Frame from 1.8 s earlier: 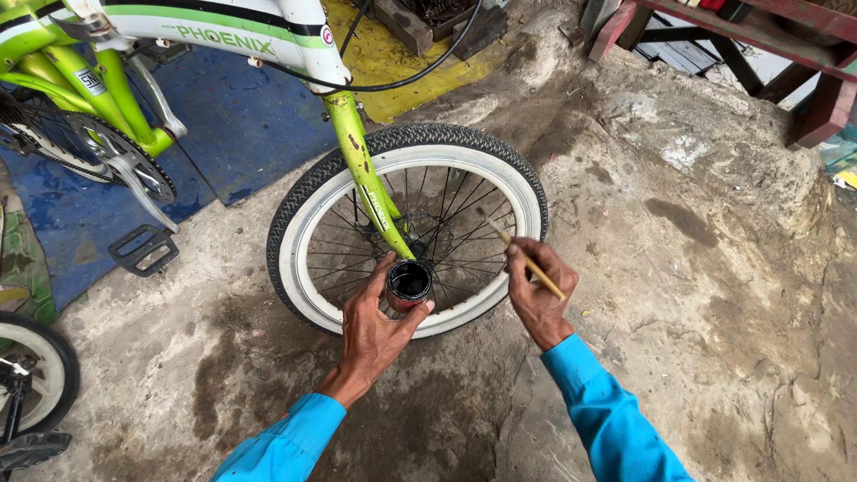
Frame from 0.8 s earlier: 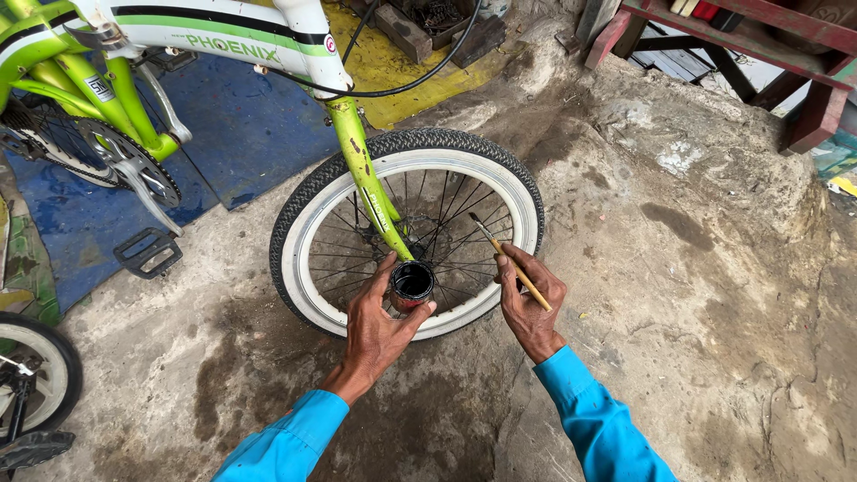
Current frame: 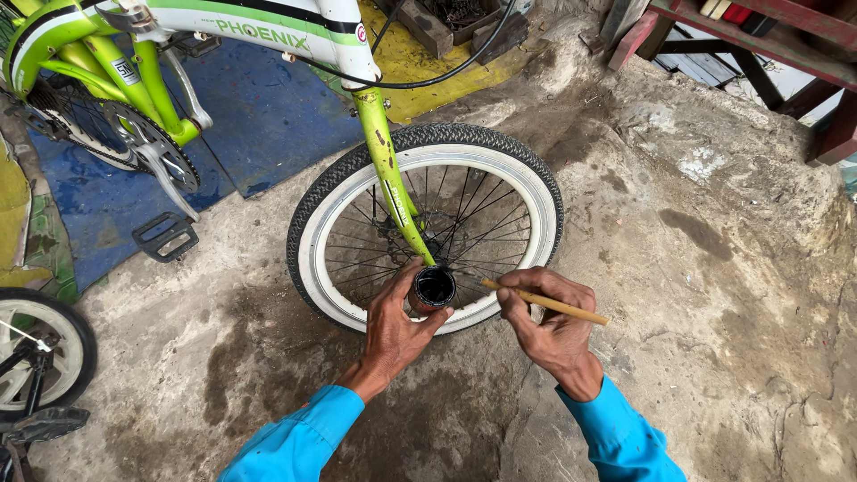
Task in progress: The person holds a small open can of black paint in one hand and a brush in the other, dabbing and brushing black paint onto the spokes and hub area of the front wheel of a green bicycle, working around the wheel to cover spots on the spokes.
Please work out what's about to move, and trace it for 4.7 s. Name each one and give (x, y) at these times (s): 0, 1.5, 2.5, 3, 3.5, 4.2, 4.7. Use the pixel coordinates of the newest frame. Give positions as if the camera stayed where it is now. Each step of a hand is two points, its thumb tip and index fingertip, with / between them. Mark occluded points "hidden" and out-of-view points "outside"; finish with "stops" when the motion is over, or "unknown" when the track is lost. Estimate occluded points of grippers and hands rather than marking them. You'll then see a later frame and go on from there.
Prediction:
small open can of black paint: (433, 289) (447, 306) (425, 282) stops
wooden-handled paintbrush: (533, 299) (501, 309) (518, 308) (549, 288) (543, 271) stops
left hand: (449, 310)/(426, 264) (461, 330)/(441, 277) (444, 307)/(427, 277) (444, 300)/(411, 246) (451, 304)/(423, 250) (450, 304)/(417, 246) (449, 304)/(423, 253)
right hand: (501, 290)/(502, 282) (477, 309)/(474, 298) (486, 293)/(488, 286) (534, 273)/(539, 260) (531, 261)/(538, 243) (528, 255)/(539, 237) (527, 254)/(537, 237)

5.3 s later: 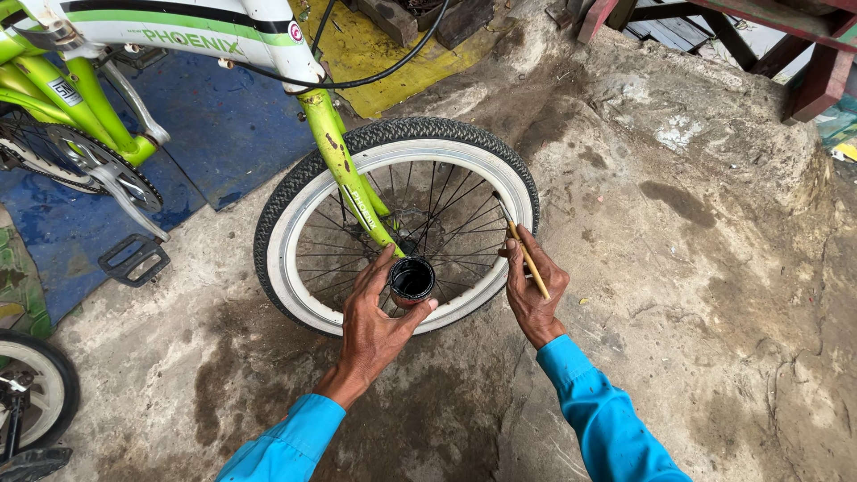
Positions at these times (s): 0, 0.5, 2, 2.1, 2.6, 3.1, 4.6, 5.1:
wooden-handled paintbrush: (525, 252) (525, 252) (520, 249) (518, 247) (523, 251) (511, 268) (487, 283) (477, 290)
right hand: (511, 243)/(519, 224) (512, 245)/(520, 227) (506, 239)/(513, 222) (503, 238)/(509, 219) (509, 240)/(515, 224) (495, 258)/(497, 243) (471, 276)/(472, 263) (457, 281)/(459, 268)

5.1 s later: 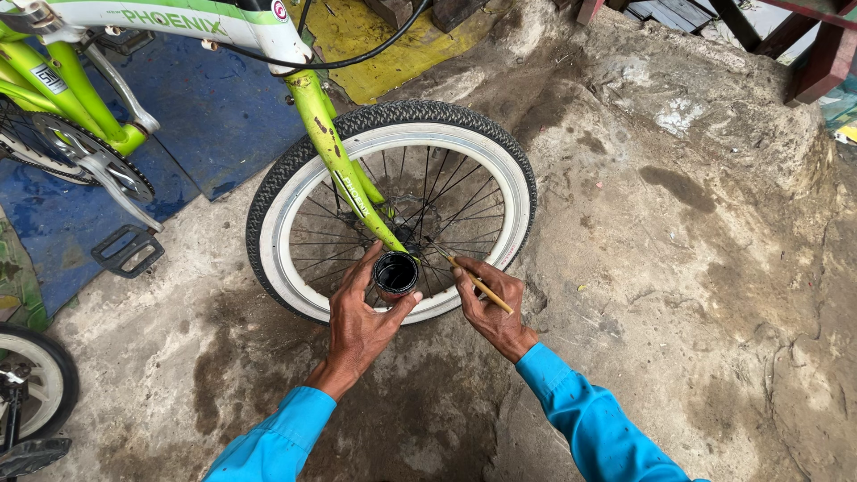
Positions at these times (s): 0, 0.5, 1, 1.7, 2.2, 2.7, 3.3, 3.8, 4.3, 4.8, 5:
wooden-handled paintbrush: (474, 280) (470, 283) (474, 276) (487, 267) (507, 253) (503, 255) (485, 269) (479, 275) (493, 265) (516, 236) (521, 232)
right hand: (454, 271)/(456, 257) (448, 274)/(446, 260) (455, 263)/(453, 253) (469, 254)/(469, 246) (490, 241)/(492, 230) (486, 243)/(489, 233) (467, 261)/(467, 250) (462, 267)/(461, 256) (476, 255)/(477, 245) (501, 226)/(504, 214) (505, 222)/(509, 207)

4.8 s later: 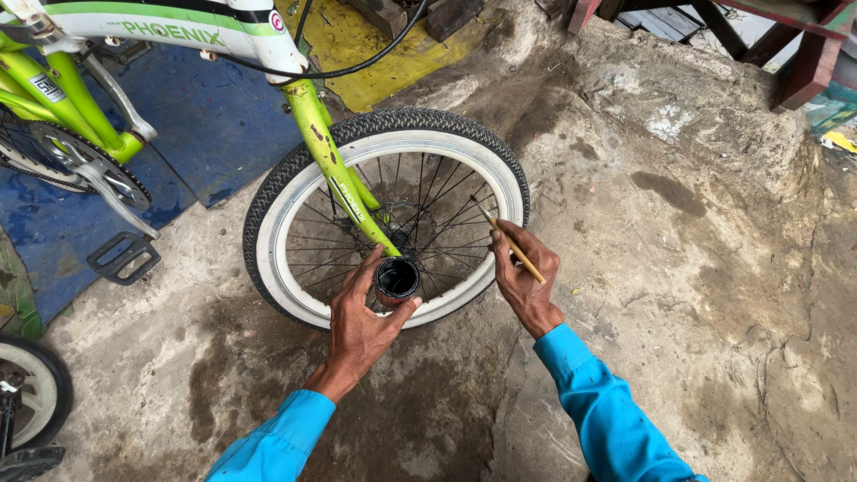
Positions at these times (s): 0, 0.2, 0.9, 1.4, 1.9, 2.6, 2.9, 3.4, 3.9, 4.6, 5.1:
wooden-handled paintbrush: (510, 242) (515, 238) (521, 248) (516, 246) (509, 248) (476, 280) (470, 283) (470, 269) (467, 268) (473, 267) (486, 264)
right hand: (495, 233)/(498, 221) (500, 229)/(503, 215) (507, 236)/(509, 226) (500, 236)/(505, 222) (493, 236)/(497, 222) (458, 270)/(460, 258) (449, 273)/(448, 263) (448, 256)/(446, 257) (443, 256)/(443, 257) (455, 255)/(454, 254) (470, 251)/(467, 250)

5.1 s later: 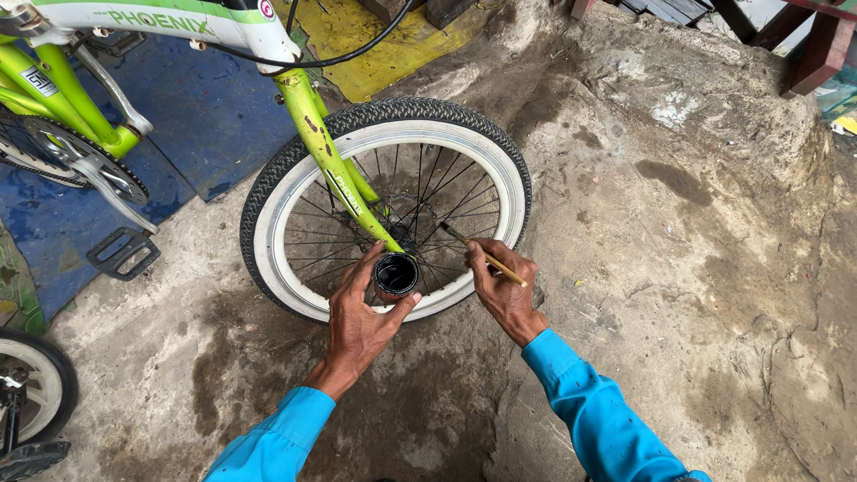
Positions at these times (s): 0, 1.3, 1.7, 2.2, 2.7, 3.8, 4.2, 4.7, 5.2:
small open can of black paint: (395, 276) (420, 292) (431, 297) (431, 297) (416, 283) (408, 281) stops
wooden-handled paintbrush: (487, 257) (502, 268) (485, 271) (478, 274) (488, 274) (511, 252) (528, 243) stops
left hand: (415, 299)/(383, 248) (434, 314)/(411, 270) (442, 322)/(422, 275) (444, 324)/(423, 276) (436, 305)/(409, 264) (427, 303)/(401, 260) stops
right hand: (471, 244)/(468, 243) (473, 271)/(470, 270) (456, 281)/(456, 279) (456, 282)/(454, 280) (462, 270)/(461, 269) (495, 242)/(494, 236) (516, 230)/(514, 225) stops

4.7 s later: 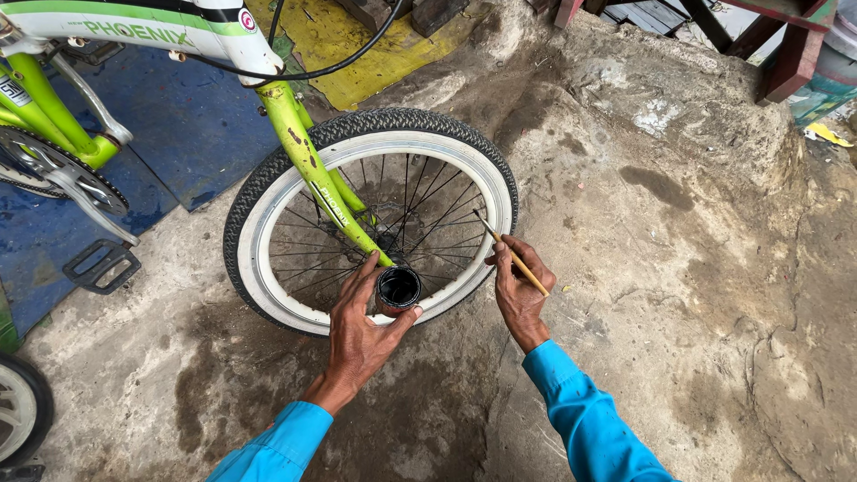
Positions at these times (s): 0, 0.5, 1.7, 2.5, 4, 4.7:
wooden-handled paintbrush: (516, 258) (517, 256) (518, 255) (515, 257) (475, 275) (462, 286)
right hand: (499, 242)/(502, 233) (504, 241)/(507, 231) (505, 241)/(509, 231) (501, 241)/(506, 231) (458, 266)/(459, 254) (440, 272)/(441, 262)

